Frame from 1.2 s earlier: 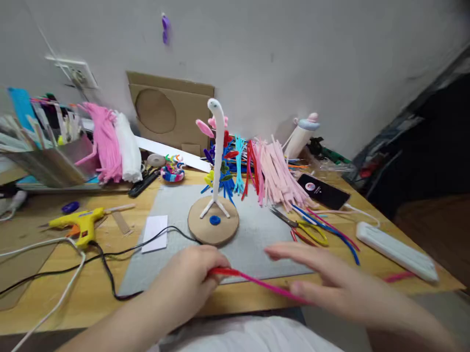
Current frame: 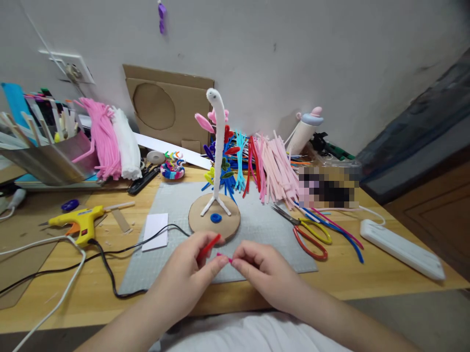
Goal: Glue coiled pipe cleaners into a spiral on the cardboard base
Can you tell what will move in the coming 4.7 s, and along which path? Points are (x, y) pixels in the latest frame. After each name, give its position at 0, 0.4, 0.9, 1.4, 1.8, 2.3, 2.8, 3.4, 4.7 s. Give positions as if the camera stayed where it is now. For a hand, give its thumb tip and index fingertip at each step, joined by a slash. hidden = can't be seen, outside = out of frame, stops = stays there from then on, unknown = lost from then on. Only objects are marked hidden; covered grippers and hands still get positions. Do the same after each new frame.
red pipe cleaner: (209, 246) (223, 236) (225, 237) (216, 251) (209, 263) (220, 258) (221, 266) (213, 267) hidden
magenta pipe cleaner: (226, 258) (226, 235) (221, 236) (230, 239) (226, 252) (225, 256) (264, 294) (266, 295) (259, 309)
left hand: (223, 256)/(223, 253) (220, 240)/(225, 248) (220, 238)/(219, 238) (219, 263)/(236, 248) (214, 261)/(234, 247) (212, 267)/(233, 255) (220, 276)/(227, 272) (220, 265)/(223, 262) (212, 276)/(216, 290)
right hand: (231, 261)/(236, 271) (228, 236)/(226, 239) (224, 239)/(224, 245) (229, 236)/(235, 251) (221, 255)/(229, 260) (220, 257)/(224, 269) (221, 270)/(223, 276) (224, 262)/(228, 269) (223, 272)/(233, 272)

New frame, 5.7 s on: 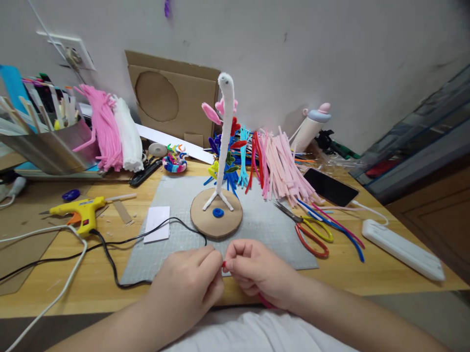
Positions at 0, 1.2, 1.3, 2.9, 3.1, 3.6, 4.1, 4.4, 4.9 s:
red pipe cleaner: (224, 264) (219, 270) (210, 262) hidden (212, 275) hidden hidden hidden hidden
magenta pipe cleaner: (264, 301) (226, 264) (223, 260) (230, 272) (231, 276) (247, 279) (231, 277) stops
left hand: (213, 268)/(215, 280) (212, 276)/(215, 276) (216, 265)/(220, 268) unknown
right hand: (224, 267)/(232, 266) (230, 276)/(235, 288) (226, 266)/(232, 270) (233, 278)/(236, 273) (237, 282)/(241, 275) (234, 270)/(235, 276) (237, 282)/(242, 282) (235, 289)/(249, 296) (238, 280)/(241, 278)

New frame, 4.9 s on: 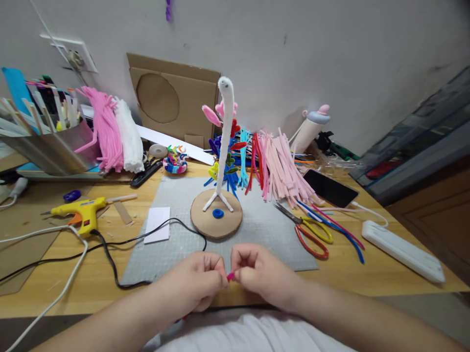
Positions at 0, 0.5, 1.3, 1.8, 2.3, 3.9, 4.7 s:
magenta pipe cleaner: (231, 277) (234, 232) (269, 261) (259, 192) (227, 237) (224, 235) (214, 215)
left hand: (227, 284)/(219, 280) (178, 244)/(165, 251) unknown
right hand: (238, 280)/(241, 278) (306, 238)/(302, 236) (338, 196)/(331, 200) (217, 234)/(213, 254) (272, 192)/(262, 191) unknown

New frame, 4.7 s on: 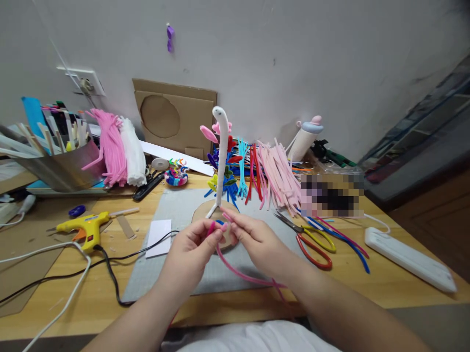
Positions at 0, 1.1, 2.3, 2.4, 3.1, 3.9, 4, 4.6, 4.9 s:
magenta pipe cleaner: (214, 228) (163, 288) (148, 290) (145, 291) (216, 273) (216, 277) (216, 281) (215, 270) (214, 273)
light pink pipe cleaner: (250, 279) (257, 292) (275, 305) (275, 309) (234, 327) (230, 331) (231, 331) (235, 328) (246, 289)
left hand: (227, 227)/(224, 233) (219, 250)/(232, 237) (217, 260)/(228, 259) (218, 266)/(228, 262) (215, 281)/(213, 285) (218, 288)/(217, 292) (218, 296)/(220, 296) (224, 273)/(225, 280) (219, 275)/(226, 280)
right hand: (230, 226)/(218, 214) (227, 229)/(232, 237) (228, 253)/(232, 263) (232, 263)/(235, 269) (231, 289)/(238, 296) (236, 294)/(243, 300) (240, 302)/(243, 307) (228, 273)/(238, 276) (236, 274)/(231, 282)

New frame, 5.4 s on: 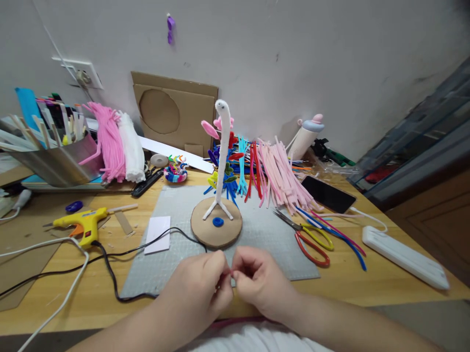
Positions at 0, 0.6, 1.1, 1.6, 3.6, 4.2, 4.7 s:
magenta pipe cleaner: hidden hidden (215, 276) (220, 272) (144, 292) hidden hidden
light pink pipe cleaner: (235, 321) (232, 318) (229, 320) (232, 323) (272, 294) (270, 291) (261, 283)
left hand: (221, 277)/(221, 285) (221, 279)/(223, 284) (225, 276)/(222, 282) (230, 276)/(224, 281) (221, 277)/(228, 280) (207, 242)/(212, 219) (215, 240)/(217, 242)
right hand: (234, 279)/(242, 281) (236, 279)/(236, 280) (236, 279)/(241, 284) (240, 286)/(250, 293) (343, 285)/(321, 252) (234, 235)/(226, 243) (224, 228)/(220, 233)

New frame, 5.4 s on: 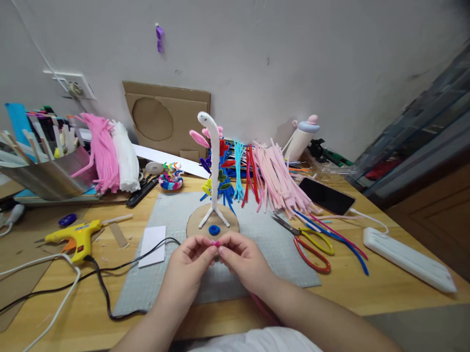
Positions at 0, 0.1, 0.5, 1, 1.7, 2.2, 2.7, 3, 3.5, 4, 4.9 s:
magenta pipe cleaner: (217, 244) (215, 244) (218, 246) (218, 244) (218, 245) (217, 246) (207, 274) (204, 277) (203, 272) (205, 279) (210, 293)
light pink pipe cleaner: (261, 306) (262, 304) (267, 304) (267, 305) (256, 302) (257, 306) (263, 310) (267, 312) (265, 309) (260, 314) (242, 313)
left hand: (220, 245)/(212, 246) (220, 245)/(213, 244) (222, 248)/(217, 248) (220, 249)/(218, 248) (212, 263)/(222, 261) (209, 269)/(222, 258) (206, 274)/(227, 259) (209, 270)/(220, 266) (210, 268)/(218, 267) (210, 271)/(217, 268) (209, 296)/(211, 298)
right hand: (216, 247)/(217, 251) (217, 247)/(217, 250) (219, 243)/(221, 253) (221, 242)/(221, 252) (217, 249)/(221, 258) (216, 250)/(215, 252) (217, 270)/(218, 271) (217, 267)/(222, 271) (221, 266)/(226, 266) (221, 265)/(221, 273) (225, 295)/(229, 311)

